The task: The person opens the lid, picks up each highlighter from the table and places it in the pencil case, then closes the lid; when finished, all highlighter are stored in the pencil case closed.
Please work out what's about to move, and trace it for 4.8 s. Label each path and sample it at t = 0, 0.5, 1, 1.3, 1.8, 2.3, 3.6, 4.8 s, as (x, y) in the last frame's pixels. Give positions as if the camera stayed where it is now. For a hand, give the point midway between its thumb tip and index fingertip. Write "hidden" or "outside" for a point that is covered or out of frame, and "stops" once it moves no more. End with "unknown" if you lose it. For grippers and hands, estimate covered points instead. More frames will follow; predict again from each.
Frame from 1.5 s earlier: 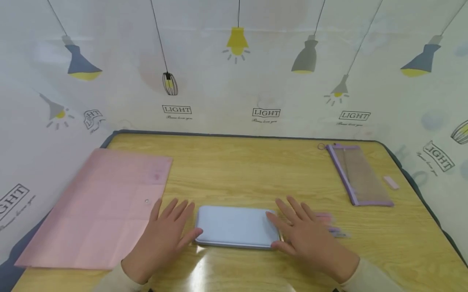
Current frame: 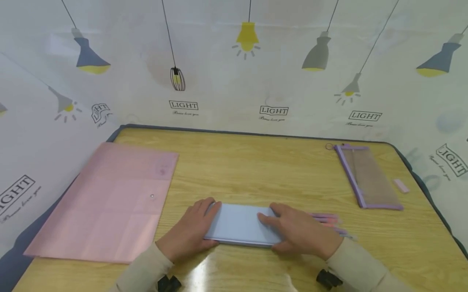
light blue pencil case: (242, 225) (243, 224) (242, 223) (242, 218) (242, 211) stops
pink highlighter: (322, 215) (322, 215) (322, 215) (322, 215) (322, 215) (322, 215) (322, 215) (310, 212)
left hand: (221, 218) (220, 217) (207, 201) (211, 190) (212, 180) (209, 175) stops
right hand: (264, 227) (265, 222) (270, 212) (275, 197) (277, 185) (277, 182) (320, 211) (315, 210)

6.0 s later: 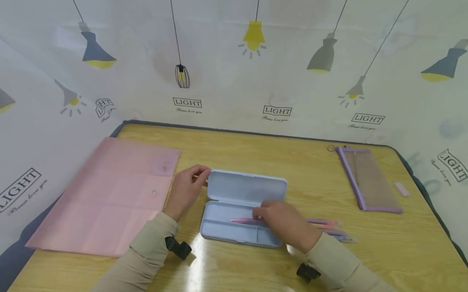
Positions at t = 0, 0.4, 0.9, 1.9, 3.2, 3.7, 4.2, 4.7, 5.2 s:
purple highlighter: (318, 221) (318, 221) (318, 221) (315, 221) (281, 212) (256, 215) (250, 217) (250, 217) (251, 213)
right hand: (258, 216) (259, 217) (310, 198) (319, 216) (289, 212) (263, 212) (256, 217) (261, 216) (301, 217)

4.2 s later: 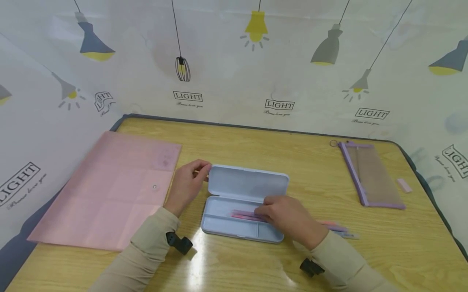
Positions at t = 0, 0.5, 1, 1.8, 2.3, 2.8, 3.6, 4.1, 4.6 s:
peach highlighter: (314, 222) (314, 222) (314, 222) (313, 221) (314, 219) (299, 213) (253, 211) stops
right hand: (257, 213) (262, 212) (303, 213) (319, 218) (320, 215) (307, 211) (265, 209) (261, 213) (262, 212)

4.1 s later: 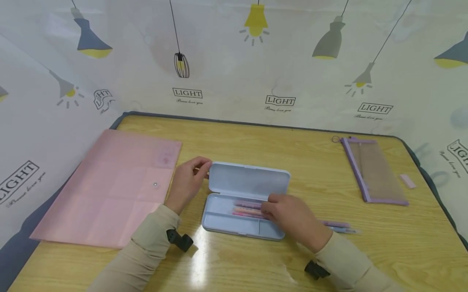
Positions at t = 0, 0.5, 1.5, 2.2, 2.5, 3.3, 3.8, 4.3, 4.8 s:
pink and violet highlighter: (333, 223) (333, 223) (333, 223) (327, 221) (326, 220) (284, 208) (257, 206) (255, 204) (255, 202)
right hand: (262, 210) (263, 210) (332, 216) (329, 219) (329, 219) (295, 207) (269, 203) (268, 204) (265, 206)

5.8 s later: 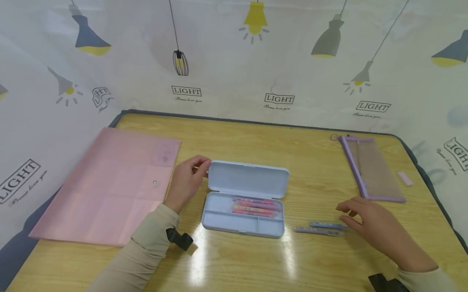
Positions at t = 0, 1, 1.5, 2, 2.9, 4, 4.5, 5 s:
blue highlighter: (330, 225) (330, 225) (330, 222) (321, 214) (256, 204) (243, 212) (233, 217) (225, 222)
right hand: (332, 212) (338, 224) (338, 224) (328, 216) (268, 205) (255, 210) (245, 215) (239, 217)

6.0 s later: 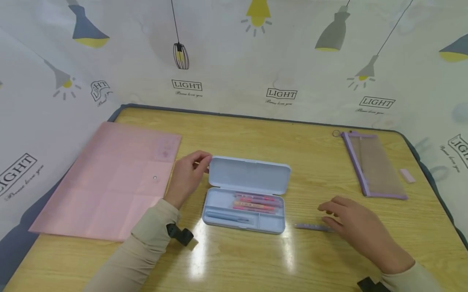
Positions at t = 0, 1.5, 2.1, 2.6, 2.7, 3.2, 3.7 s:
grey-lilac highlighter: (317, 227) (285, 210) (233, 210) (230, 212) stops
right hand: (316, 213) (296, 211) (245, 208) (244, 209) (242, 208) (256, 193) (287, 163)

